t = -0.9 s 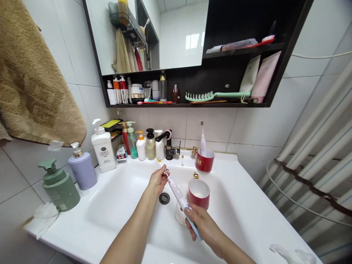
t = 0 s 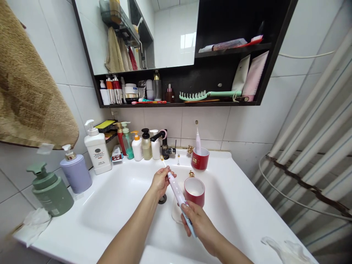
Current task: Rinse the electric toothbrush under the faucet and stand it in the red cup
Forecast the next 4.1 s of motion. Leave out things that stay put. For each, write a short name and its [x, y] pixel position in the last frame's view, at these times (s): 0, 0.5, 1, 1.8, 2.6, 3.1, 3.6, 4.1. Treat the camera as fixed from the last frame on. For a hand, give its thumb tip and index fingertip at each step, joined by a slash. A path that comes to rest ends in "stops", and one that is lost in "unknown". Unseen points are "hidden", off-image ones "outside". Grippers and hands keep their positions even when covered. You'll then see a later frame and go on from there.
pink-blue electric toothbrush with cartoon print: [180, 199] [197, 168] [196, 173] [231, 152] [225, 147] stops
plain pink-blue electric toothbrush: [198, 144] [198, 144] [198, 144] [198, 144] [199, 163] [204, 171] [195, 213] [184, 201]
red cup with gold ornament: [195, 192] [195, 192] [196, 200] [229, 172] [222, 163] stops
red cup with gold ornament: [200, 158] [200, 158] [200, 158] [200, 158] [201, 182] [196, 202] [195, 193] [195, 193]
toothbrush head with yellow bristles: [163, 161] [198, 132] [200, 147] [234, 132] [229, 129] stops
toothbrush head with dark bristles: [197, 126] [197, 126] [197, 126] [197, 126] [198, 140] [215, 142] [174, 166] [165, 164]
left hand: [169, 166]/[169, 171] [183, 177]/[185, 177] [193, 202]/[194, 198] [229, 170]/[228, 166] [199, 184]/[203, 181] [190, 204]/[197, 204] [177, 175]/[182, 177] [170, 171]/[171, 172]
right hand: [182, 202]/[183, 214] [194, 174]/[191, 177] [195, 176]/[193, 176] [228, 153]/[227, 152] [206, 167]/[206, 162] [204, 168]/[201, 169] [190, 194]/[188, 205] [182, 202]/[180, 203]

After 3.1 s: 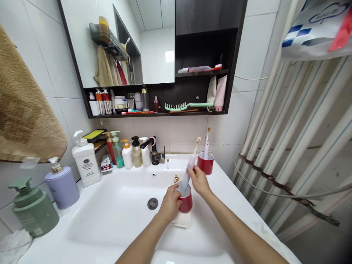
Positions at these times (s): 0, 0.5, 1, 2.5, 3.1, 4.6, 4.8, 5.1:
plain pink-blue electric toothbrush: [189, 171] [182, 207] [172, 199] [172, 201] [172, 201] [177, 187] [177, 189] [173, 199]
red cup with gold ornament: [185, 201] [184, 192] stops
toothbrush head with dark bristles: [197, 145] [163, 169] [155, 168] [153, 169] [153, 169] [171, 160] [166, 162] [157, 164]
left hand: [179, 203]/[184, 202] [166, 177]/[171, 179] [160, 174]/[161, 175] [158, 174]/[159, 176] [157, 174]/[159, 177] [168, 166]/[166, 165] unknown
right hand: [188, 168]/[186, 170] [176, 192]/[176, 202] [171, 201]/[169, 202] [171, 201]/[169, 204] [172, 200]/[169, 205] [177, 194]/[173, 193] [178, 194]/[174, 193] [174, 200]/[171, 205]

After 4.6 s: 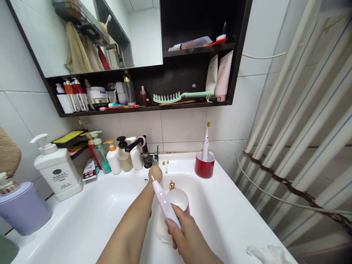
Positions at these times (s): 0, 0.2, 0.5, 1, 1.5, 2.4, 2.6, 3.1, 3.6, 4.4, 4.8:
plain pink-blue electric toothbrush: [166, 208] [168, 207] [165, 220] [165, 221] [166, 219] [169, 223] [173, 223] [177, 188] [182, 152] [183, 146] [183, 146]
red cup with gold ornament: [179, 203] [179, 203] [179, 203] [179, 203] [179, 203] [179, 203] [179, 203] [180, 215] [183, 172] [185, 165] [185, 165]
toothbrush head with dark bristles: [163, 164] [157, 167] [145, 172] [144, 172] [144, 172] [149, 173] [158, 168] [173, 157] [181, 133] [181, 129] [181, 129]
right hand: [167, 218]/[162, 213] [168, 217]/[164, 213] [163, 225]/[160, 230] [161, 226]/[160, 230] [163, 227]/[161, 223] [162, 222]/[160, 226] [167, 209]/[166, 219] [172, 186]/[171, 186] [181, 155]/[181, 153] [191, 169]/[192, 155] [186, 168]/[210, 128]

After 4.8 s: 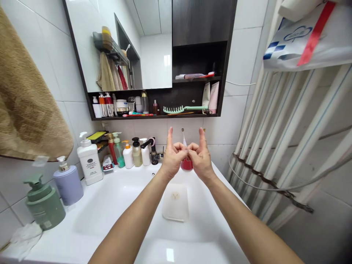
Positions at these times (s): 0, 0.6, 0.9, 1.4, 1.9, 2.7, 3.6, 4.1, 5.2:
pink-blue electric toothbrush with cartoon print: [200, 148] [200, 148] [200, 148] [200, 148] [208, 173] [178, 177] [165, 185] [164, 190] [171, 176]
red cup with gold ornament: [201, 162] [201, 162] [201, 162] [201, 164] [197, 181] [174, 186] [180, 190] stops
toothbrush head with yellow bristles: [204, 131] [204, 131] [204, 131] [204, 131] [207, 148] [169, 153] [153, 165] [153, 165] [165, 163]
left hand: [188, 150]/[169, 129] [164, 140]/[178, 159] [168, 169]/[175, 187] [177, 198]/[175, 204] [176, 186]/[176, 185] [178, 175]/[176, 172] [159, 170]/[161, 171] [157, 171]/[158, 172] unknown
right hand: [188, 150]/[201, 129] [198, 143]/[190, 161] [188, 162]/[188, 174] [201, 162]/[203, 161] [200, 186]/[203, 181] [178, 197]/[179, 191] [172, 195]/[170, 195] [167, 198]/[169, 204] [172, 192]/[173, 197]

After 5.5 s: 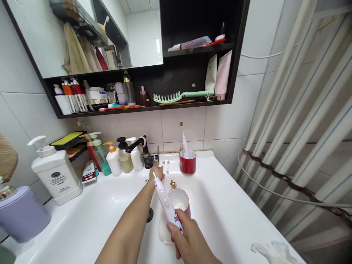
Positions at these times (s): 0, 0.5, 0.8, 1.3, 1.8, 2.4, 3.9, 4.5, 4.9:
pink-blue electric toothbrush with cartoon print: [168, 207] [172, 204] [169, 212] [163, 222] [163, 226] [163, 223] [168, 224] [179, 192] [209, 159]
red cup with gold ornament: [180, 203] [180, 203] [180, 203] [180, 203] [180, 203] [180, 203] [180, 203] [185, 217] [212, 185]
toothbrush head with pale tan bristles: [168, 165] [171, 165] [145, 172] [138, 180] [140, 176] [143, 177] [157, 170] [178, 159] [208, 134]
left hand: [163, 167]/[162, 169] [169, 170]/[168, 169] [153, 176]/[152, 179] [144, 180]/[144, 185] [148, 181]/[148, 187] [149, 181]/[151, 188] [159, 183]/[165, 187] [181, 221]/[181, 217] [213, 188]/[212, 183]
right hand: [167, 221]/[167, 223] [172, 217]/[171, 222] [170, 222]/[172, 231] [163, 230]/[167, 240] [164, 230]/[167, 241] [163, 232]/[166, 242] [165, 212]/[163, 218] [177, 189]/[177, 190] [205, 163]/[204, 166]

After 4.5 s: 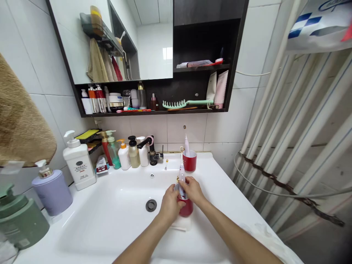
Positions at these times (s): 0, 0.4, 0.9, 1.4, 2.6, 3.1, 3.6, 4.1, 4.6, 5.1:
pink-blue electric toothbrush with cartoon print: [182, 183] [208, 157] [207, 148] stops
plain pink-blue electric toothbrush: [186, 147] [186, 147] [186, 147] [187, 149] [179, 213] [173, 207] [175, 211] [174, 199] [173, 199] [176, 209]
red cup with gold ornament: [185, 205] [210, 180] [209, 165] stops
red cup with gold ornament: [189, 161] [189, 161] [189, 161] [190, 166] [183, 193] stops
toothbrush head with pale tan bristles: [182, 155] [207, 137] [207, 133] stops
toothbrush head with yellow bristles: [167, 163] [167, 163] [167, 163] [167, 163] [167, 163] [167, 163] [167, 163] [167, 163] [166, 163] [156, 166]
toothbrush head with dark bristles: [185, 131] [185, 131] [185, 131] [184, 133] [158, 169] [152, 170] [152, 172] [173, 162] stops
left hand: [183, 206]/[183, 202] [210, 180]/[210, 176] [208, 163]/[210, 159] [189, 166]/[190, 165] [163, 178]/[166, 179] [158, 178]/[161, 180] [156, 177]/[158, 180] [175, 165]/[174, 170] [168, 166]/[166, 166] [160, 172]/[160, 174]
right hand: [181, 180]/[180, 182] [205, 160]/[203, 163] [205, 150]/[205, 151] [189, 153]/[190, 148] [169, 199]/[167, 203] [166, 204]/[165, 205] [168, 206]/[166, 210] [173, 200]/[169, 196] [172, 200]/[168, 197] [171, 202]/[169, 205]

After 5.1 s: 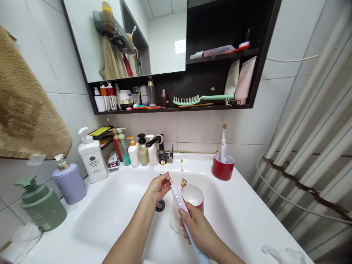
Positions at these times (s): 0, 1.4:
left hand: [169, 173]/[168, 176] [177, 178]/[176, 182]

